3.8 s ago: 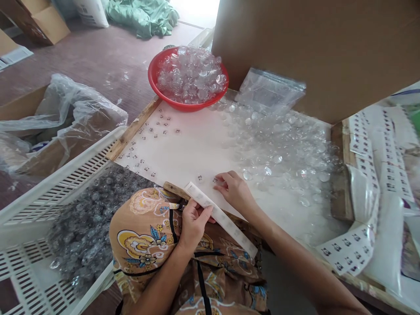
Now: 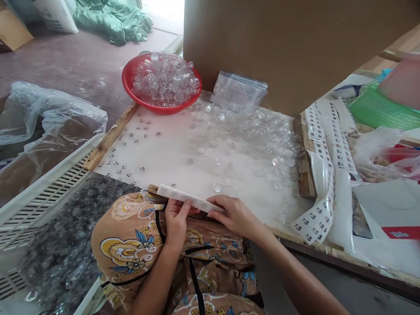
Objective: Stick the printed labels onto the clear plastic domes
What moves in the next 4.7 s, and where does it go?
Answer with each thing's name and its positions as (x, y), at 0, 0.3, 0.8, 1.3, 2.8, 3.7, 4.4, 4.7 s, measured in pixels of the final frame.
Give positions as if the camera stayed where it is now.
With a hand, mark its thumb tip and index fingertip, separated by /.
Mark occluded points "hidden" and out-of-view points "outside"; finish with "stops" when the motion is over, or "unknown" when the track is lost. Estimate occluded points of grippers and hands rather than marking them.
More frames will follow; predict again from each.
white strip of printed labels: (192, 201) (189, 205) (195, 200) (203, 204) (177, 205) stops
small clear plastic dome: hidden hidden hidden hidden (184, 162) (173, 180) stops
small clear plastic dome: hidden hidden hidden hidden hidden (194, 174) (185, 177) (181, 179)
left hand: (191, 199)/(188, 195) (201, 212)/(199, 201) (203, 204)/(198, 201) (202, 203)/(198, 200) (188, 202)/(191, 201) stops
right hand: (211, 209)/(206, 204) (220, 213)/(209, 209) (220, 202)/(220, 207) (377, 207)/(377, 210) (190, 166)/(186, 164) (192, 174)/(194, 172) (182, 184)/(176, 178) (181, 181)/(178, 173)

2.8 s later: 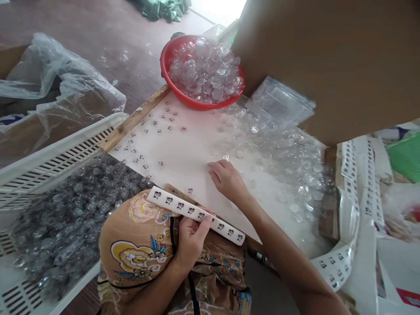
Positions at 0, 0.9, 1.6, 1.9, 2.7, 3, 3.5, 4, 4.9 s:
small clear plastic dome: (211, 168) (196, 185) stops
small clear plastic dome: hidden (213, 181) (204, 182) (199, 183) (210, 182) stops
right hand: (212, 172)/(207, 168) (213, 181)/(214, 179) (201, 190)/(196, 182) (200, 186)/(198, 176) (228, 180)/(226, 173) (225, 181)/(224, 173) (211, 173)/(213, 166) (228, 180)/(224, 178) (223, 172)/(220, 169)

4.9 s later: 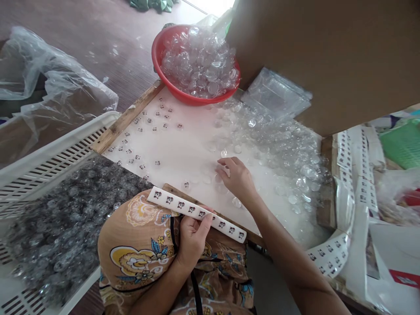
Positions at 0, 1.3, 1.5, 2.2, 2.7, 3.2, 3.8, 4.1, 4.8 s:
white strip of printed labels: (197, 214) (199, 213) (199, 214) (189, 210) (166, 217) (172, 211) (173, 211) (172, 211) (172, 205)
small clear plastic dome: hidden hidden hidden hidden hidden (230, 188) (223, 190) (223, 191) (222, 195)
left hand: (212, 214)/(212, 212) (214, 215)/(211, 211) (213, 215)/(210, 211) (207, 209)/(208, 204) (213, 211)/(209, 201) (213, 210)/(209, 202) (213, 210)/(210, 203) (212, 210)/(209, 202) (201, 207)/(206, 200)
right hand: (222, 169)/(218, 165) (226, 171)/(220, 167) (224, 170)/(219, 169) (238, 210)/(233, 203) (226, 207)/(224, 205) (233, 185)/(233, 187) (225, 189)/(223, 189) (226, 197)/(223, 192) (212, 176)/(214, 178)

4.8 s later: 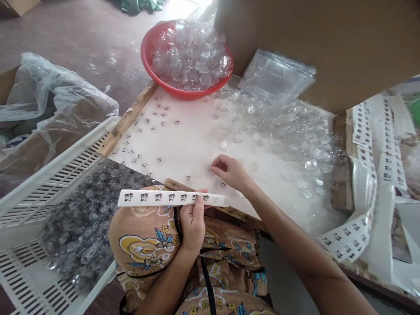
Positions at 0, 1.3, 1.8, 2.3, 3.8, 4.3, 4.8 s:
white strip of printed labels: (173, 198) (176, 196) (176, 196) (177, 196) (177, 199) (181, 201) (184, 196)
small clear plastic dome: (211, 171) (215, 176) (213, 172) (213, 173) (212, 182) stops
left hand: (201, 197)/(207, 191) (201, 197)/(207, 191) (201, 198)/(208, 192) (200, 198)/(208, 193) (193, 201)/(196, 191) (197, 203)/(202, 194) (198, 200)/(195, 184)
right hand: (212, 168)/(213, 169) (219, 174)/(216, 175) (216, 170)/(214, 170) (215, 172)/(215, 173) (210, 179)/(214, 180) (197, 172)/(197, 173) (203, 181)/(200, 178)

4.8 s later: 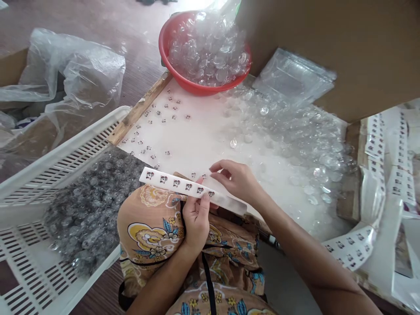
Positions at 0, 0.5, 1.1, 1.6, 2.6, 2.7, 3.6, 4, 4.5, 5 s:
white strip of printed labels: (193, 190) (200, 192) (204, 195) (205, 192) (212, 192) (213, 193) (213, 193) (211, 195) (215, 197) (215, 197)
small clear plastic dome: hidden hidden hidden hidden (237, 160) (234, 162) (229, 166) (226, 169) stops
left hand: (208, 194)/(204, 179) (203, 194)/(204, 185) (205, 195)/(209, 187) (206, 194)/(205, 181) (209, 193)/(209, 185) (209, 194)/(210, 186) (210, 193)/(209, 184) (202, 193)/(205, 184) stops
right hand: (212, 176)/(209, 174) (223, 175)/(225, 177) (212, 159)/(210, 160) (218, 172)/(217, 166) (236, 157)/(239, 160) (234, 159)/(236, 160) (220, 163)/(216, 159) (216, 191)/(211, 194) (217, 157)/(219, 159) (214, 161)/(213, 160)

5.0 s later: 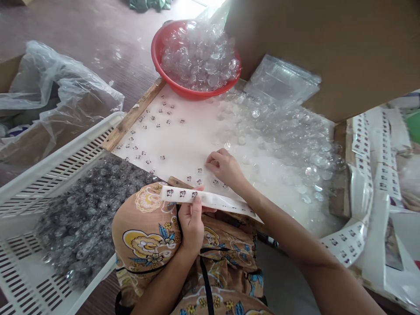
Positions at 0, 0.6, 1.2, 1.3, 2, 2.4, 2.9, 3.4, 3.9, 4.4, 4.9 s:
right hand: (209, 164)/(208, 163) (226, 154)/(224, 148) (231, 159)/(226, 156) (231, 159)/(227, 156) (234, 152)/(228, 152) (226, 160)/(219, 156) (227, 164)/(220, 158) (222, 158)/(215, 159) (221, 157)/(215, 151) (220, 157)/(219, 151) (211, 152)/(205, 147)

